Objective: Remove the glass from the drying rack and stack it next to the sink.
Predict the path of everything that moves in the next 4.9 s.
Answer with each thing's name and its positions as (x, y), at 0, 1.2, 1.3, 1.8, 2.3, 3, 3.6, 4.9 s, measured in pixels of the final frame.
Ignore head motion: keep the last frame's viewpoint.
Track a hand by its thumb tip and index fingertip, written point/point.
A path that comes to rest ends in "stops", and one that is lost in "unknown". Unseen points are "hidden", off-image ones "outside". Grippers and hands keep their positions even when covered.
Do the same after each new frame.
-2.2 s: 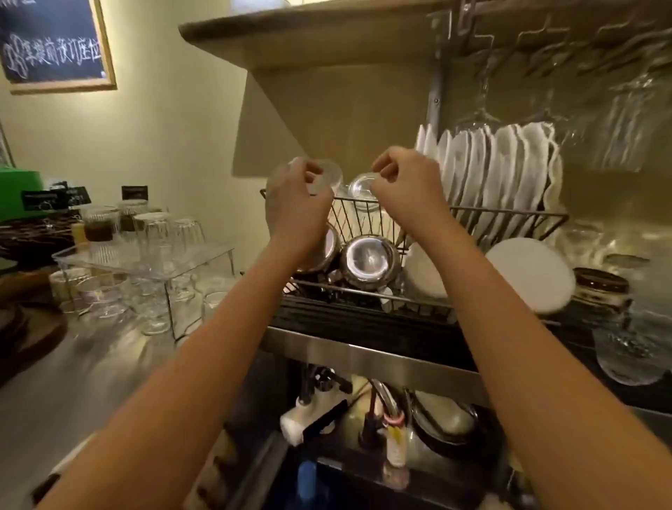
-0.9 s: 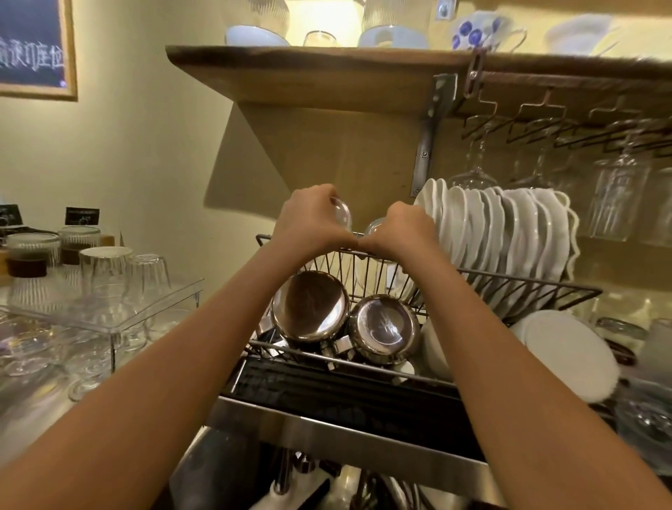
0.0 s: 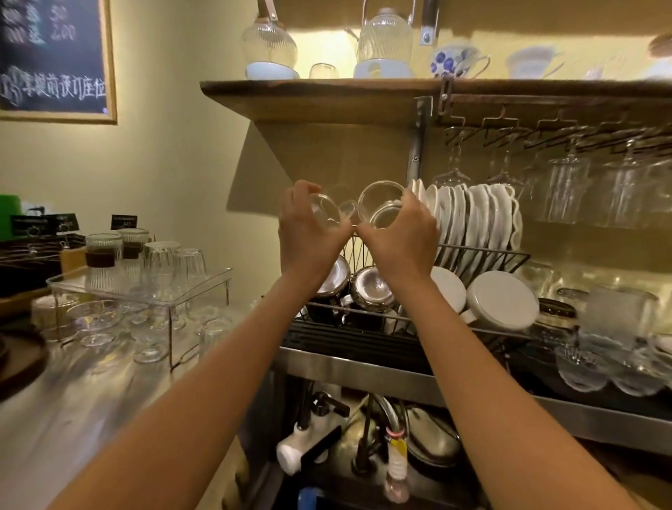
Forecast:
tall straight clear glass: (323, 211) (346, 252) (350, 259) (389, 319) (475, 413) outside outside outside
flared clear glass: (382, 206) (410, 252) (418, 257) (464, 322) (549, 430) outside outside outside
left hand: (350, 218)/(321, 194) (375, 290)/(331, 262) (377, 294)/(336, 265) (424, 359)/(382, 320) (502, 461)/(456, 402) outside outside outside
right hand: (358, 213)/(397, 197) (375, 273)/(428, 256) (382, 277)/(434, 261) (426, 338)/(477, 318) (511, 444)/(557, 421) outside outside outside

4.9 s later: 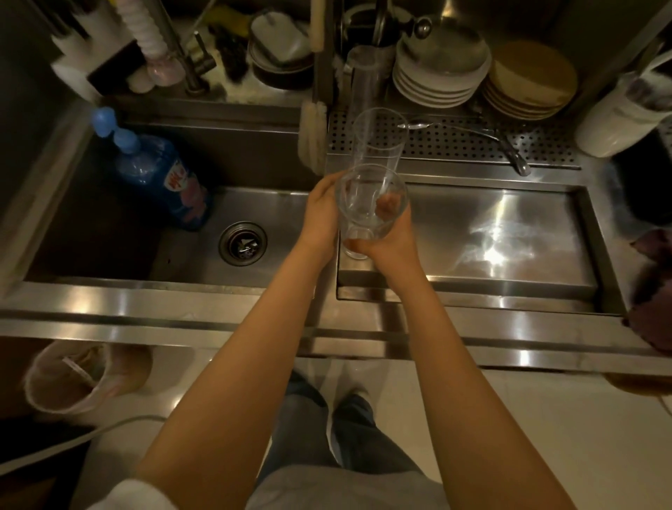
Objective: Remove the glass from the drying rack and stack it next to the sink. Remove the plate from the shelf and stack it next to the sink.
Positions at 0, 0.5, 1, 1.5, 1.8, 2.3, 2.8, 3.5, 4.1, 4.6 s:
left hand: (349, 181)/(353, 176) (332, 171)/(339, 162) (379, 114)/(387, 91) outside outside outside outside outside outside outside
right hand: (339, 232)/(381, 192) (378, 230)/(393, 201) (435, 163)/(439, 148) outside outside outside outside outside outside outside

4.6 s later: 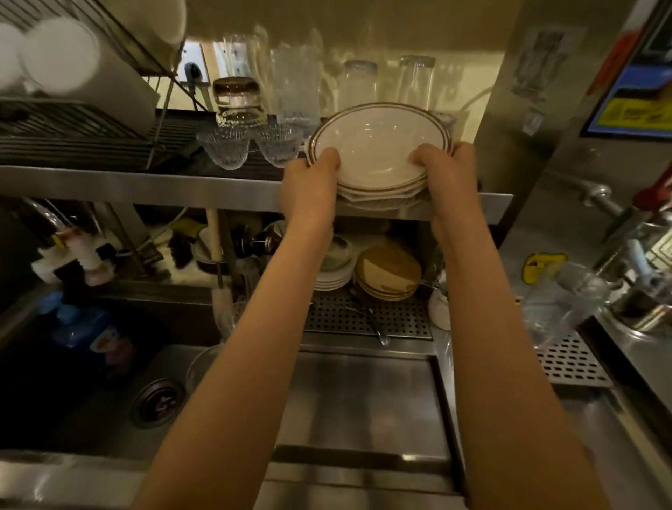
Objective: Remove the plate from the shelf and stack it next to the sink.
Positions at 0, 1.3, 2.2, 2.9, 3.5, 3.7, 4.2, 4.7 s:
brown-rimmed saucer: (379, 146) (364, 359) (316, 388) (298, 383) stops
white plate with rope-textured rim: (379, 203) hidden hidden hidden hidden (298, 432) stops
left hand: (333, 154)/(333, 165) (328, 368)/(321, 360) (287, 401)/(282, 393) (272, 406)/(270, 400) (267, 403)/(262, 413) (277, 385)/(280, 397) (308, 299)/(313, 308) (333, 183)/(337, 188)
right hand: (413, 150)/(432, 137) (382, 372)/(408, 355) (331, 390)/(349, 375) (316, 383)/(328, 358) (323, 377)/(328, 365) (323, 361)/(327, 346) (335, 296)/(331, 284) (386, 187)/(377, 178)

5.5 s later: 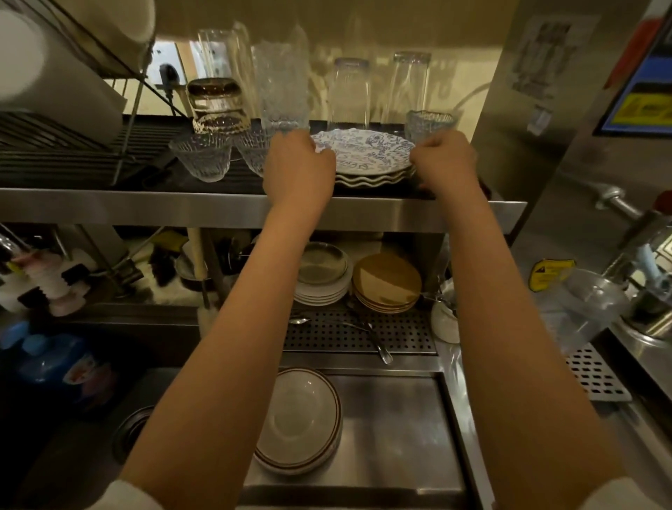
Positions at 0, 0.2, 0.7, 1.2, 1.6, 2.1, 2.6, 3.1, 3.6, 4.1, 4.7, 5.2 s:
blue floral patterned plate: (362, 151) (362, 151) (356, 151) (356, 150) (361, 152) (360, 154) (367, 146) (373, 118) (388, 122) (395, 208) (385, 328) (396, 398)
left hand: (321, 144)/(314, 144) (327, 149)/(320, 148) (326, 151)/(340, 154) (326, 147)/(325, 148) (321, 140)/(304, 142) (317, 133)/(299, 137) (320, 124)/(306, 130) (322, 100)/(306, 91) (329, 89)/(318, 62) (329, 175)/(329, 173) (322, 299)/(330, 301) (343, 373)/(346, 371)
right hand: (417, 153)/(415, 159) (415, 154)/(417, 159) (407, 145)/(420, 145) (405, 144)/(419, 142) (406, 139)/(417, 137) (412, 131)/(415, 141) (403, 124)/(407, 144) (426, 96)/(420, 106) (453, 94)/(449, 111) (468, 179)/(465, 201) (447, 303)/(442, 321) (445, 372)/(439, 388)

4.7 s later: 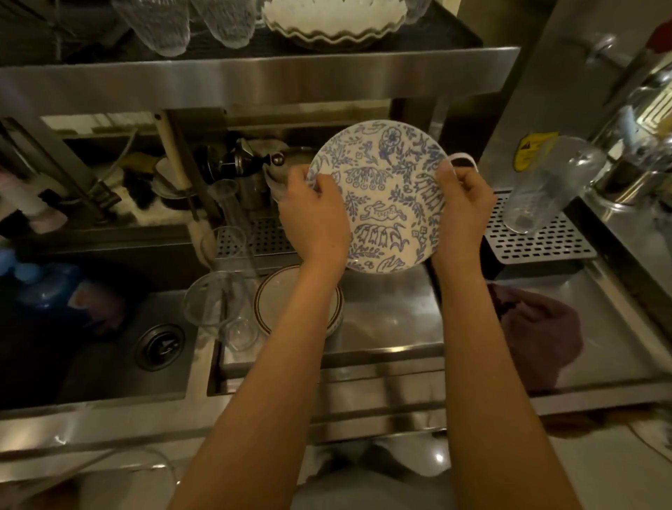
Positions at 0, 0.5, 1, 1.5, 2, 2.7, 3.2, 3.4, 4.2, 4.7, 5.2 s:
brown-rimmed saucer: (286, 299) (286, 299) (286, 299) (286, 299) (286, 299) (286, 299) (286, 299) (286, 299) (298, 300) (302, 299) (306, 295)
blue floral patterned plate: (379, 197) (395, 266) (409, 294) (409, 295) (402, 295) (402, 291) (387, 289) stops
left hand: (314, 173)/(323, 176) (341, 256)/(343, 256) (370, 290)/(361, 290) (375, 309)/(352, 299) (370, 312)/(341, 296) (366, 303)/(355, 303) (298, 288)/(292, 295) (274, 309)/(267, 316) (268, 322)/(267, 337) (272, 323)/(271, 335) (272, 315)/(271, 328)
right hand: (438, 164)/(434, 181) (435, 243)/(430, 257) (444, 280)/(438, 285) (439, 284)/(430, 289) (428, 288)/(421, 284) (410, 289)/(406, 273) (352, 269)/(345, 260) (333, 274)/(328, 273) (319, 270)/(322, 269) (326, 263)/(329, 270) (320, 270)/(328, 266)

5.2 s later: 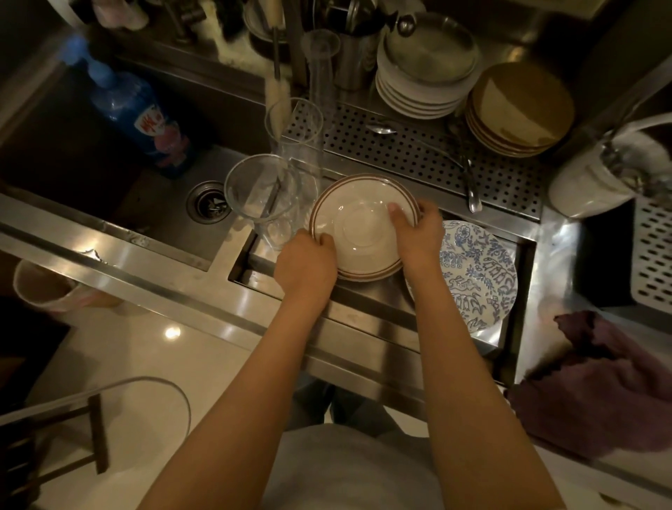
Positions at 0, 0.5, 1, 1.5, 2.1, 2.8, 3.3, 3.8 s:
brown-rimmed saucer: (364, 226) (452, 235) (475, 277) (471, 276) (465, 262) (352, 231) stops
white scalloped plate: hidden hidden (449, 322) (448, 322) (469, 276) stops
left hand: (319, 230)/(313, 241) (397, 219)/(391, 219) (421, 259)/(416, 248) (422, 257)/(414, 250) (409, 250)/(399, 253) (309, 244)/(305, 245) (307, 248)/(303, 243) (314, 244)/(311, 244)
right hand: (392, 203)/(404, 200) (486, 221)/(496, 221) (511, 268)/(513, 272) (504, 277)/(518, 274) (509, 258)/(522, 241) (396, 222)/(390, 206) (391, 225)/(387, 206) (388, 219)/(393, 211)

